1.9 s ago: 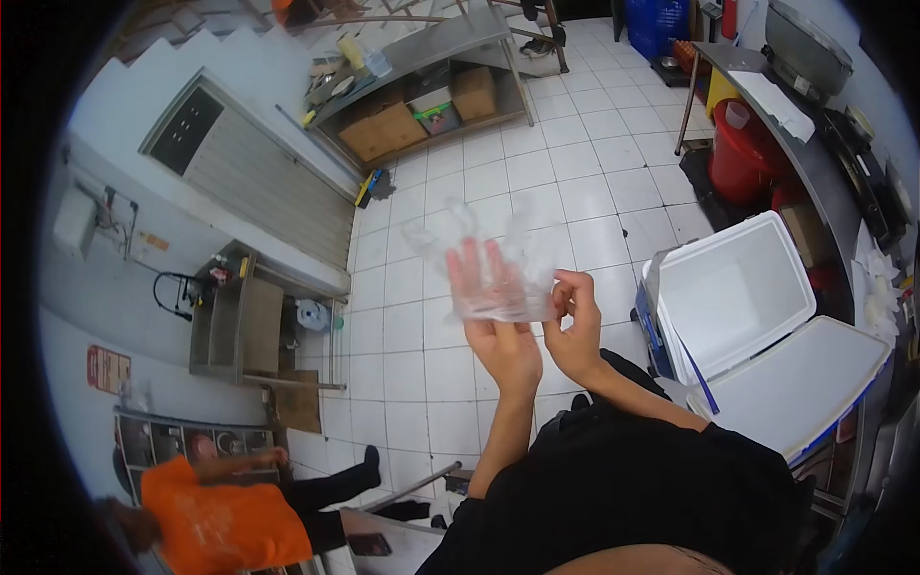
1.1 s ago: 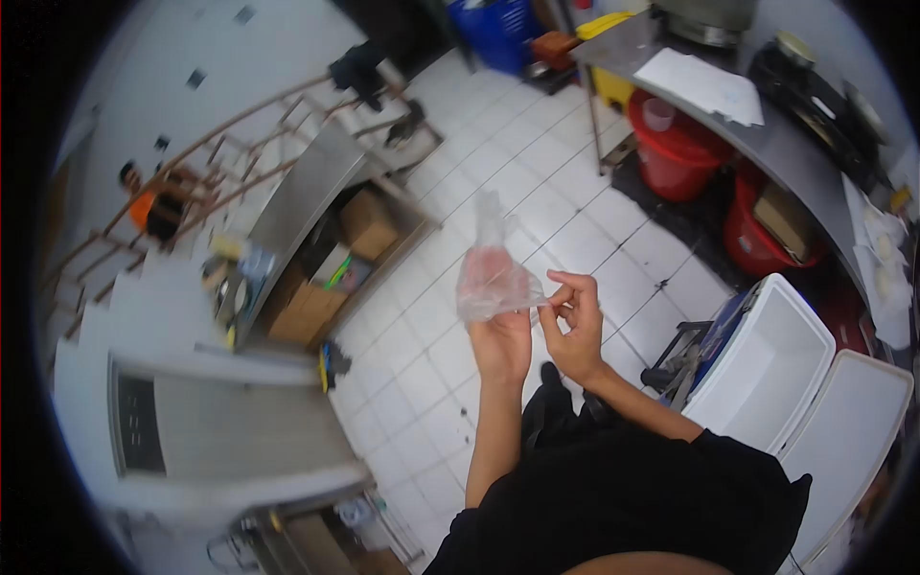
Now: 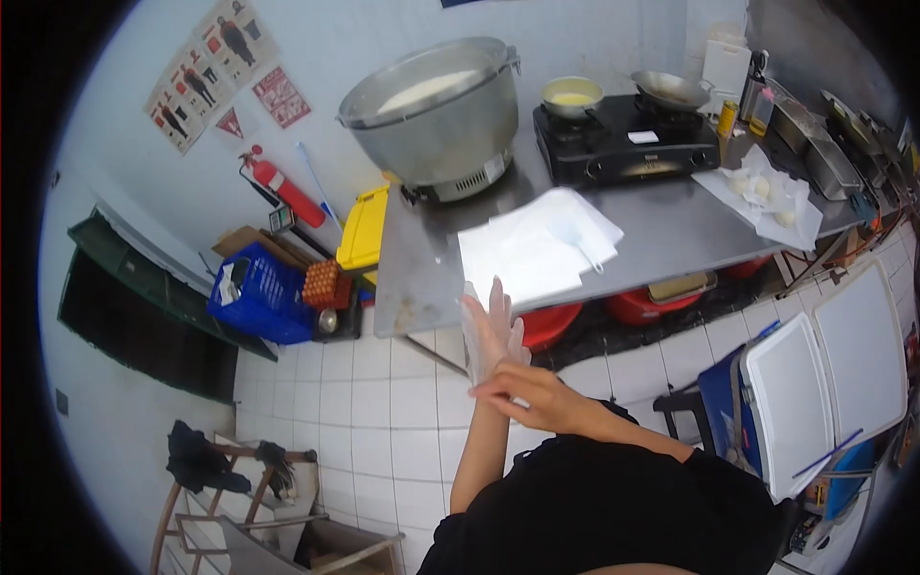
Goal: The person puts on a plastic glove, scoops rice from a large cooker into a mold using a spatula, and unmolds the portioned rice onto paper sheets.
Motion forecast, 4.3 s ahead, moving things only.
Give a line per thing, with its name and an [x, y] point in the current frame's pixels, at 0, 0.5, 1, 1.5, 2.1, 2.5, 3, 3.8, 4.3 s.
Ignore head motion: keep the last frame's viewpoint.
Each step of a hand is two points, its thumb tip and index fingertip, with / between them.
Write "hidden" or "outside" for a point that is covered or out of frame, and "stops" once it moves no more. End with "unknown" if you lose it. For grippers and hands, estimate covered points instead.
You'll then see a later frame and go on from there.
white plastic rice paddle: [574, 239] [569, 233] [576, 250] [576, 244] [582, 209] [479, 45] [423, 48] [410, 37] [420, 2]
small black rice mold: hidden [427, 74] [438, 110] [440, 111] [441, 114] [412, 66] [417, 67] [418, 47] [407, 50]
left hand: [463, 304]/[495, 283] [326, 114]/[328, 102] [444, 93]/[446, 98] [457, 103]/[451, 110] [440, 84]/[443, 91] [398, 47]/[413, 47] [406, 54]/[411, 47] [386, 31]/[409, 29] [383, 42]/[413, 37]
right hand: [492, 403]/[478, 394] [566, 243]/[572, 214] [573, 260]/[586, 234] [570, 251]/[583, 224] [582, 214]/[587, 199] [473, 33]/[481, 37] [422, 37]/[426, 26] [408, 26]/[409, 14] [424, 0]/outside

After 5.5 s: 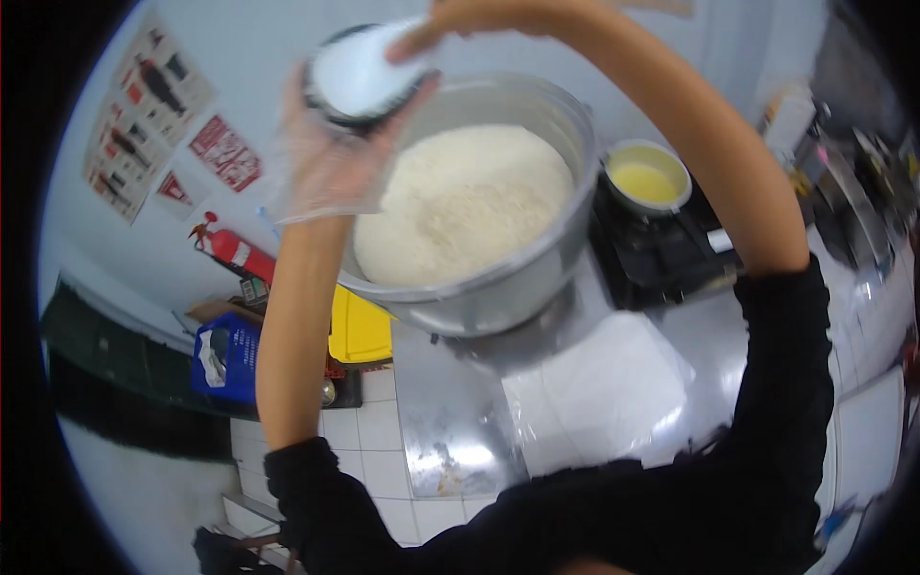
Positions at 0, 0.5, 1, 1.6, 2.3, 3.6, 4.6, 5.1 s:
white plastic rice paddle: [377, 63] [717, 268] [735, 364] [690, 350] [701, 358] stops
small black rice mold: [359, 83] [584, 373] [631, 391] stops
left hand: [304, 63]/[371, 47] [559, 360]/[594, 354] [594, 373]/[583, 352] [577, 373]/[574, 368] [585, 380]/[587, 367] [583, 380]/[583, 369] [579, 381]/[578, 368] [583, 392]/[586, 375]
right hand: [394, 49]/outside [719, 280]/[719, 277] [731, 373]/[728, 378] [681, 361]/[689, 348] [649, 407]/[650, 385] [672, 408]/[674, 392] [638, 348]/[641, 326] [637, 356]/[638, 336]

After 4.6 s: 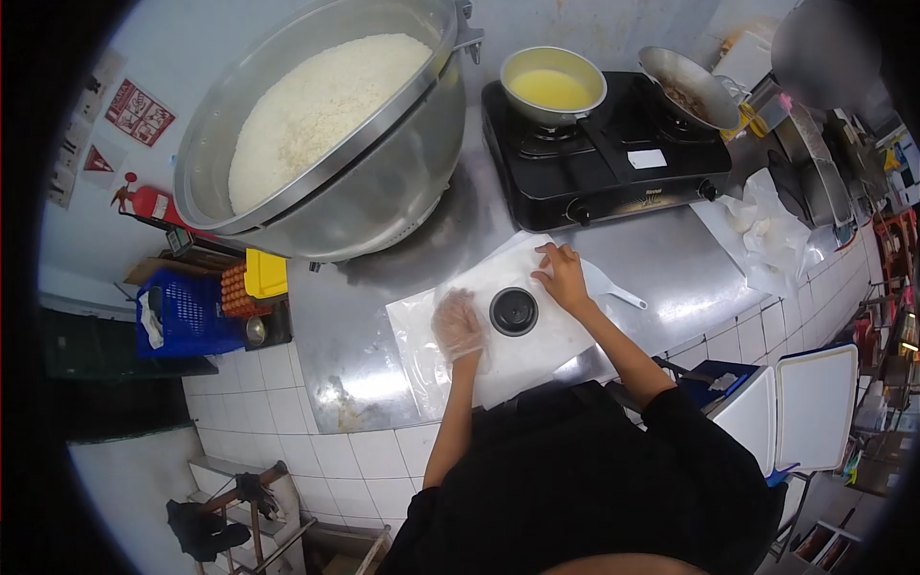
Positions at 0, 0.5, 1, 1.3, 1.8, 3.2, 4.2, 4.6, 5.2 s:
left hand: [465, 308]/[463, 293] [470, 320]/[472, 301] [465, 335]/[471, 313] stops
right hand: [535, 273]/[538, 248] [536, 281]/[537, 259] [543, 290]/[541, 270] [541, 279]/[544, 263] [542, 280]/[542, 269] [569, 357]/[579, 311] [553, 285]/[543, 264] [540, 292]/[535, 274] [542, 292]/[535, 273]

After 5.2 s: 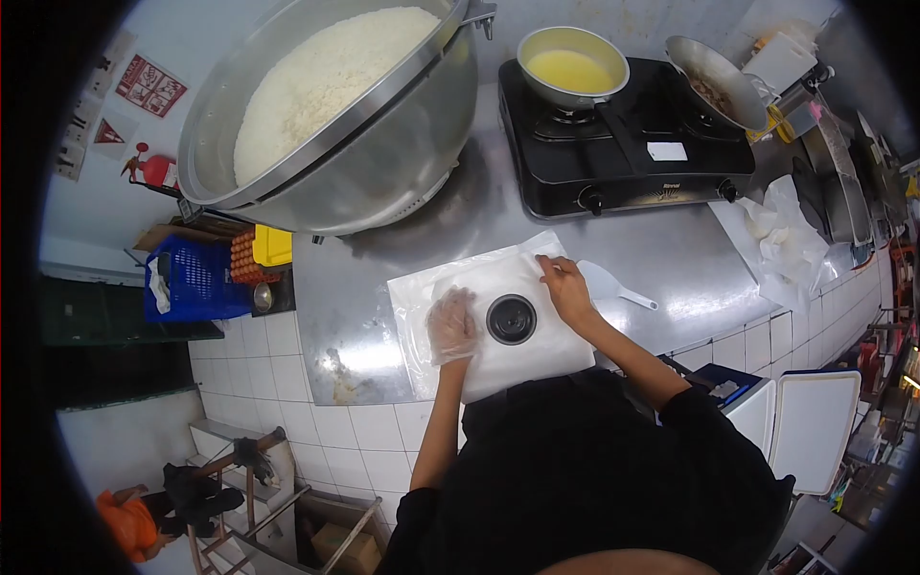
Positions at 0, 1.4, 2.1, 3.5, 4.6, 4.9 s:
left hand: [463, 315]/[469, 294] [533, 263]/[536, 248] [539, 250]/[534, 248] [540, 260]/[529, 254] [521, 241]/[518, 249] [538, 255]/[524, 251]
right hand: [547, 279]/[541, 259] [553, 262]/[561, 238] [556, 264]/[567, 238] [577, 261]/[584, 249] [561, 292]/[572, 293] [598, 324]/[605, 326]

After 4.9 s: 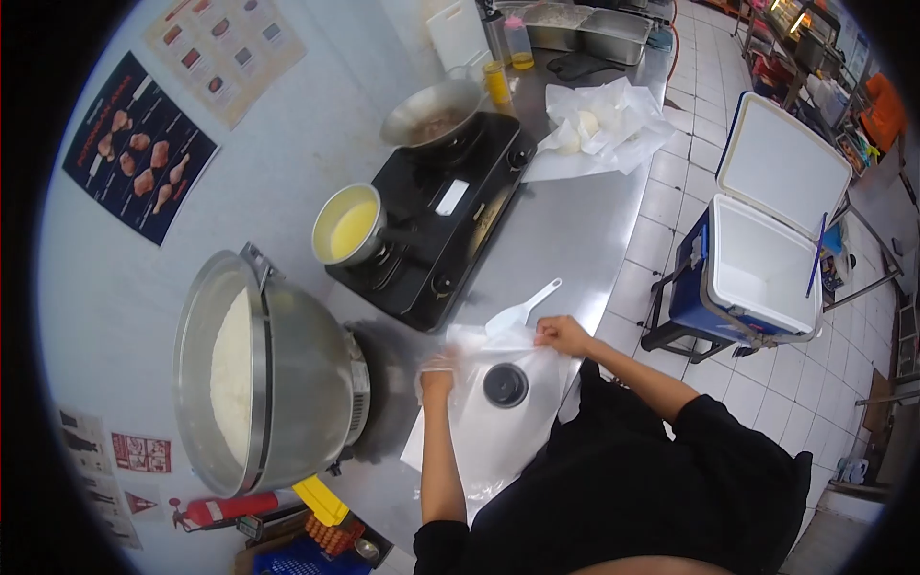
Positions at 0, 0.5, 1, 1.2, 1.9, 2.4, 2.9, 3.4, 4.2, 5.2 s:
white plastic rice paddle: [517, 312] [497, 305] [455, 397] [456, 395] [457, 394] [561, 426] [675, 449] [767, 456] [831, 471] hidden
small black rice mold: [505, 385] [505, 385] [544, 320] [581, 242] [617, 145] stops
white wrapping paper sheet: [503, 397] [505, 398] [535, 326] [576, 259] [622, 176] [628, 171] stops
left hand: [458, 350]/[452, 356] [482, 283]/[488, 289] [417, 405]/[431, 401] [429, 400]/[432, 400] [422, 396]/[434, 400] [424, 275]/[435, 278] [578, 260]/[584, 261] [786, 431]/[783, 430] [838, 453]/[836, 454] unknown
right hand: [534, 344]/[542, 339] [536, 343]/[545, 339] [575, 260]/[576, 260] [607, 194]/[609, 189] [629, 113]/[628, 109] [669, 246]/[668, 235] [661, 488]/[668, 487] [629, 568]/[628, 568] [718, 573]/[716, 573] unknown

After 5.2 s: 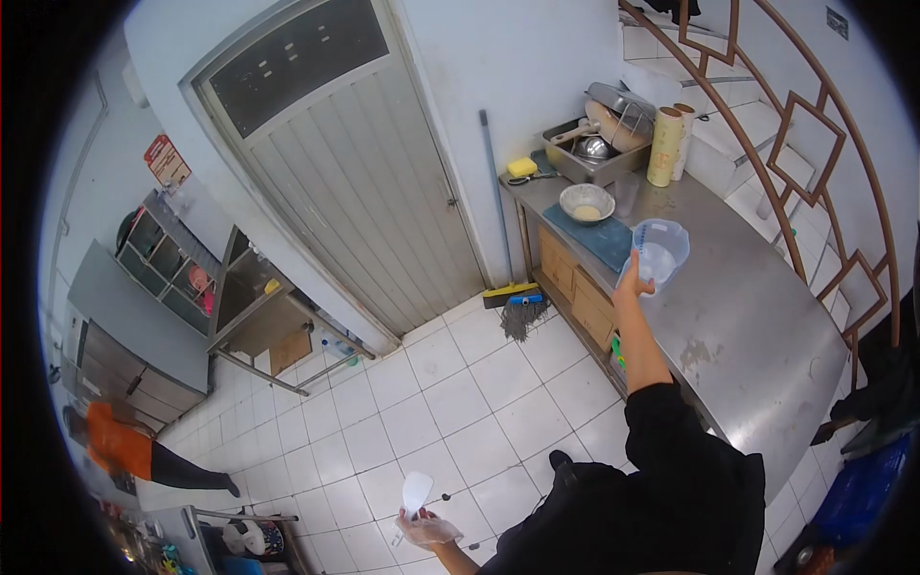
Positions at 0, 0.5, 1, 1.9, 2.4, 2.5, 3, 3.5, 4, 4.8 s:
white plastic rice paddle: [414, 497] [426, 507] outside hidden hidden hidden hidden hidden hidden hidden
clear plastic measuring jug: [657, 254] [660, 282] [669, 545] hidden hidden hidden hidden hidden hidden hidden
left hand: [397, 519]/[401, 512] [414, 530]/[417, 522] unknown
right hand: [633, 250]/[653, 281] [683, 294]/[689, 293] unknown

